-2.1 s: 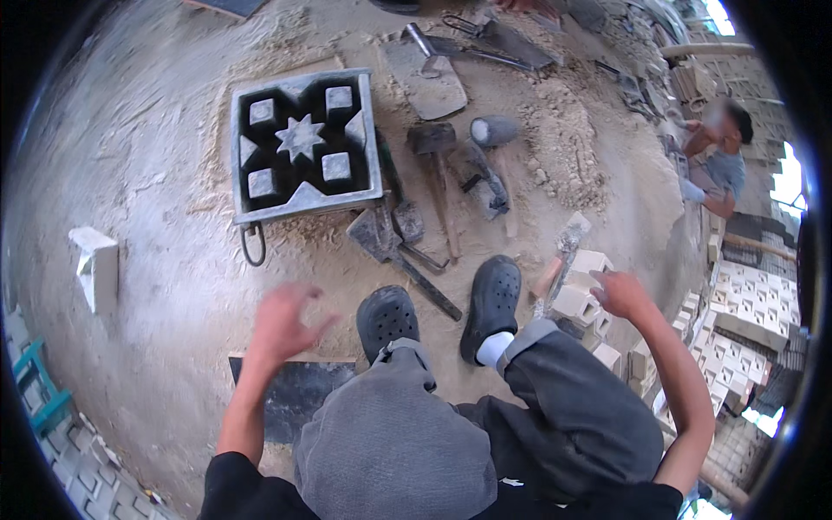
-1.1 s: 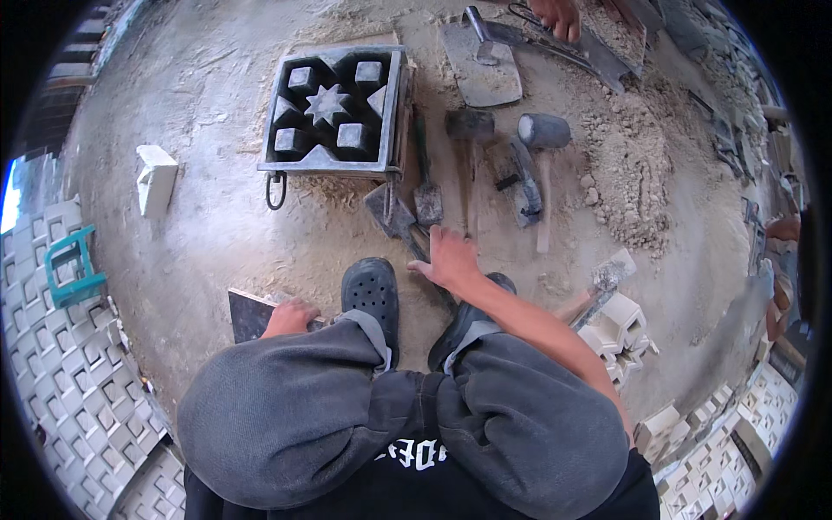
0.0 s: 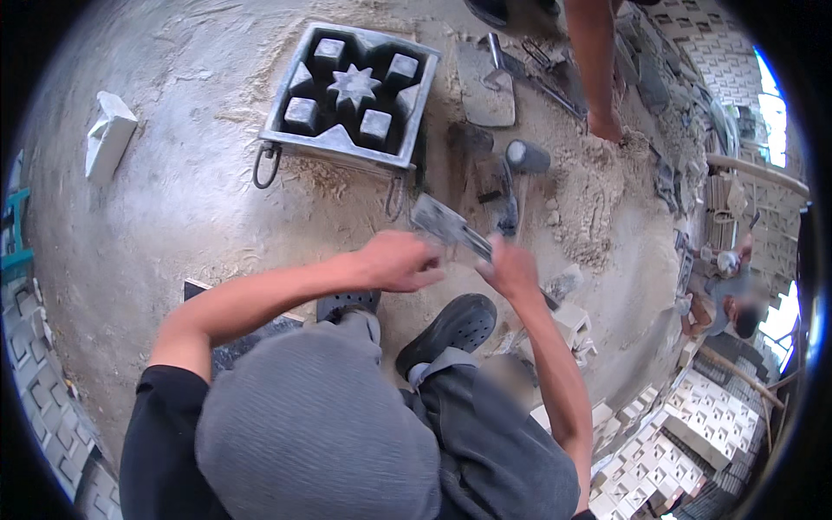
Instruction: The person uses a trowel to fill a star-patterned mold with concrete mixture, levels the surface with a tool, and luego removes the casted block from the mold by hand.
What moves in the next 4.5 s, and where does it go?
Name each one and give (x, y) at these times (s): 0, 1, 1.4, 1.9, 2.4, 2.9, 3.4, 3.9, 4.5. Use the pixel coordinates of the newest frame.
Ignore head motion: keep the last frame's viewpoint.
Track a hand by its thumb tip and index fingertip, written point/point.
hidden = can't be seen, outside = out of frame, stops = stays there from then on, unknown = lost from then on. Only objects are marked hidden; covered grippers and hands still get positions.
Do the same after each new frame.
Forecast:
long flat metal scraper: (458, 230) (204, 95) (236, 74) stops
thin hooked metal rod: (473, 238) (196, 88) (190, 92) (203, 93) (212, 91) stops
wooden-handled trowel: (556, 289) (556, 289) (556, 289) (556, 289) (556, 289) (551, 291) (583, 262) (556, 285) (556, 285)
left hand: (441, 279)/(433, 265) (205, 96)/(199, 119) (191, 103)/(185, 119) (200, 104)/(195, 105) (196, 63)/(175, 73) (269, 106)/(275, 78) (276, 141)/(288, 92) (264, 161)/(272, 111) (259, 160)/(268, 113)
right hand: (479, 264)/(494, 246) (429, 185)/(416, 155) (449, 268)/(449, 249) (475, 272)/(481, 271) (524, 289)/(527, 291) (521, 306)/(530, 311) (545, 277)/(550, 284) (561, 210)/(567, 220) (573, 256)/(566, 263)

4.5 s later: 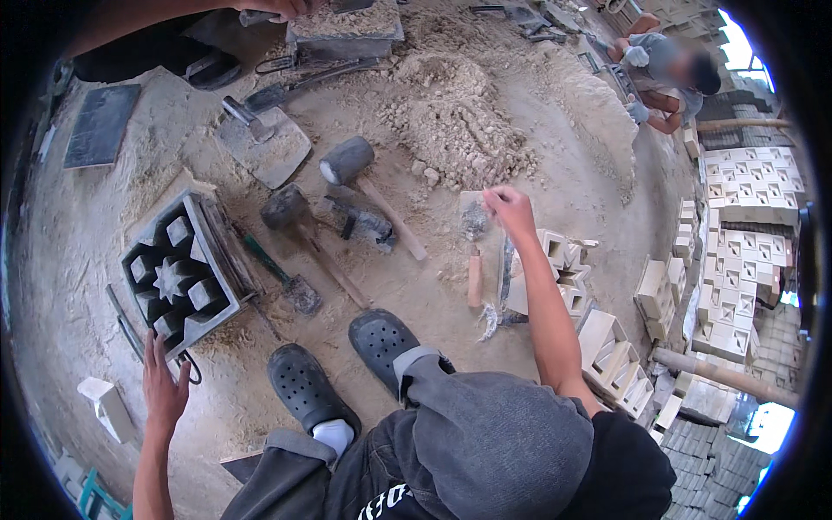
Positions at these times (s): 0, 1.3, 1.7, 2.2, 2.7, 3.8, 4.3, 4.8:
wooden-handled trowel: (474, 242) (474, 242) (474, 242) (477, 240) (460, 219) (463, 173) (448, 183) (213, 271)
left hand: (183, 365)/(158, 335) (180, 355)/(156, 323) (181, 353)/(159, 318) (176, 355)/(154, 321) (177, 355)/(152, 323) (183, 356)/(157, 322) (153, 298)/(136, 285) (133, 314)/(133, 291)
right hand: (484, 191)/(486, 202) (456, 134)/(457, 134) (475, 214)/(478, 226) (461, 279)/(481, 266) (457, 245)/(474, 228) (459, 186)/(462, 188) (476, 209)/(481, 196) (300, 244)/(298, 213)

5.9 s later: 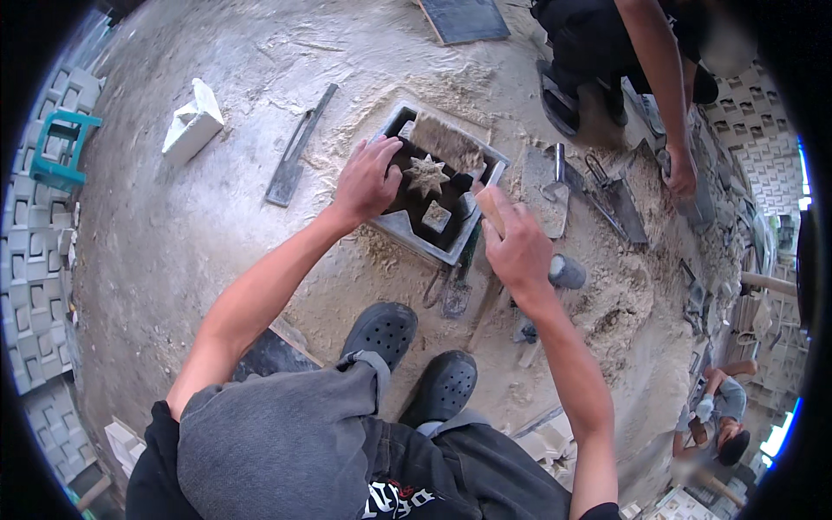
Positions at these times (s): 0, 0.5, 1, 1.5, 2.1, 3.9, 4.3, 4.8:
wooden-handled trowel: (468, 169) (455, 181) (495, 182) (581, 344) (555, 351) (533, 256) (438, 184) (445, 173)
left hand: (391, 163)/(398, 140) (355, 153)/(360, 134) (420, 193)/(417, 153) (434, 182)/(417, 134) (455, 241)/(461, 187) (393, 121)/(396, 112) (399, 76)/(418, 94) (405, 81)/(429, 108)
right hand: (491, 224)/(496, 187) (477, 236)/(483, 199) (507, 234)/(522, 202) (575, 370)/(585, 365) (550, 365)/(545, 369) (545, 297)/(557, 277) (475, 209)/(470, 196) (477, 182)/(468, 190)

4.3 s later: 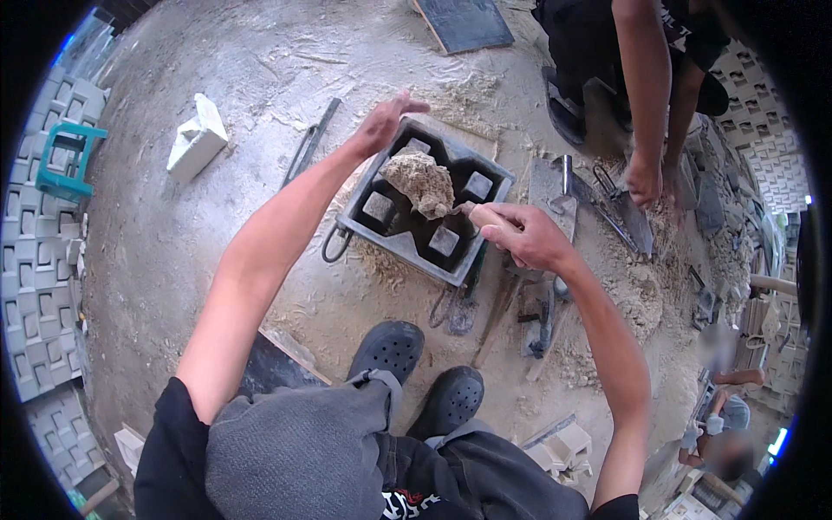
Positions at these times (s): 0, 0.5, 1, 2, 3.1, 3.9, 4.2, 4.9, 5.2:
wooden-handled trowel: (449, 204) (455, 193) (527, 237) (578, 383) (599, 373) (567, 289) (515, 244) (486, 220) (480, 236)
left hand: (407, 91)/(427, 108) (414, 95)/(439, 121) (440, 179)/(423, 140) (459, 241)/(452, 188) (463, 262)/(467, 206) (447, 270)/(439, 184) (448, 267)/(446, 171) (415, 200)/(427, 181) (408, 189)/(425, 202)
right hand: (485, 231)/(480, 215) (488, 204)/(479, 209) (569, 264)/(556, 260) (576, 395)/(569, 399) (595, 375)/(591, 384) (567, 330)/(582, 313) (532, 296)/(544, 269) (518, 264)/(522, 233) (519, 271)/(517, 241)

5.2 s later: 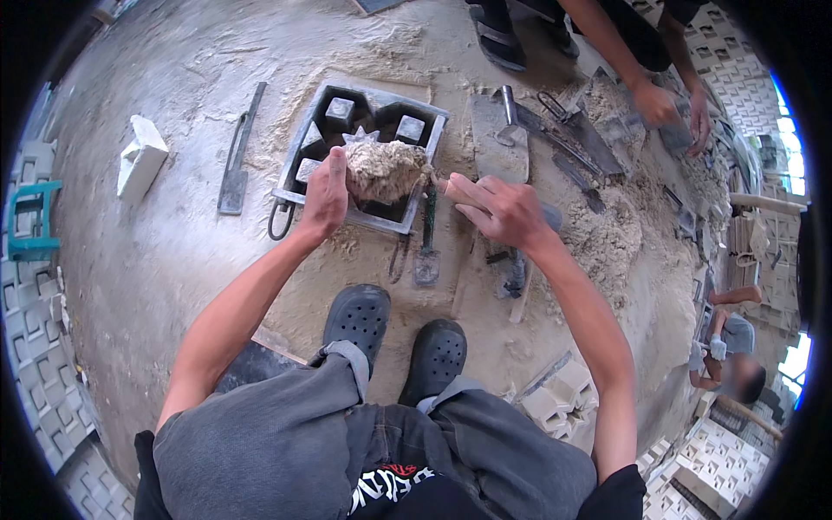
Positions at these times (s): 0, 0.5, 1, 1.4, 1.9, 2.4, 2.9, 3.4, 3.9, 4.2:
wooden-handled trowel: (419, 179) (428, 175) (450, 160) (558, 223) (553, 332) (570, 286) (586, 285) (528, 218) (361, 152) (346, 146)
left hand: (333, 148)/(358, 160) (333, 156)/(355, 151) (405, 255)/(378, 195) (409, 238)/(411, 181) (363, 189)/(354, 136) (331, 167)/(294, 133) (340, 171)/(310, 138) (295, 174)/(287, 145) (330, 201)/(291, 129) (329, 201)/(298, 146)
right hand: (468, 208)/(458, 177) (483, 209)/(469, 186) (490, 214)/(490, 184) (556, 265)/(572, 249) (553, 353)/(552, 356) (572, 293)/(566, 302) (581, 297)/(583, 298) (542, 266)/(551, 247) (406, 186)/(398, 153) (397, 190)/(382, 159)

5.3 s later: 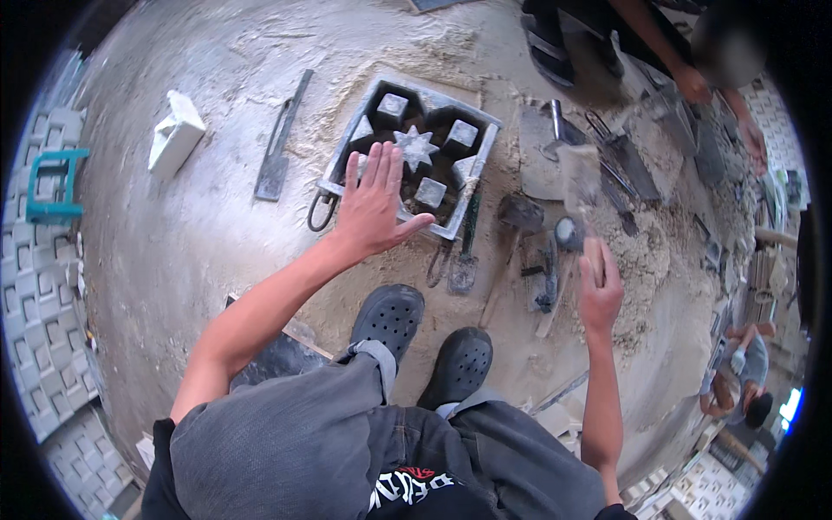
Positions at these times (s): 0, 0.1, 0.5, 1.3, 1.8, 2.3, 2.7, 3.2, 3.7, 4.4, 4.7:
wooden-handled trowel: (585, 214) (611, 262) (591, 348) (612, 316) (548, 231) (483, 173) (498, 232) (601, 317) (602, 327) (622, 308) (621, 303)
left hand: (428, 217)/(392, 147) (435, 217)/(402, 148) (420, 185)/(411, 130) (411, 175)/(406, 129) (458, 70)/(465, 81) (523, 84)/(504, 121) (496, 131)/(499, 121) (478, 211)/(499, 179) (446, 184)/(452, 139) (356, 217)/(346, 169) (308, 199)/(288, 159)
right hand: (585, 259)/(602, 240) (607, 295)/(618, 286) (592, 361)/(591, 366) (607, 327)/(612, 326) (556, 276)/(568, 258) (511, 202)/(500, 190) (530, 277)/(528, 254) (599, 339)/(595, 336) (600, 339)/(602, 340) (623, 313)/(620, 316) (613, 326)/(617, 320)

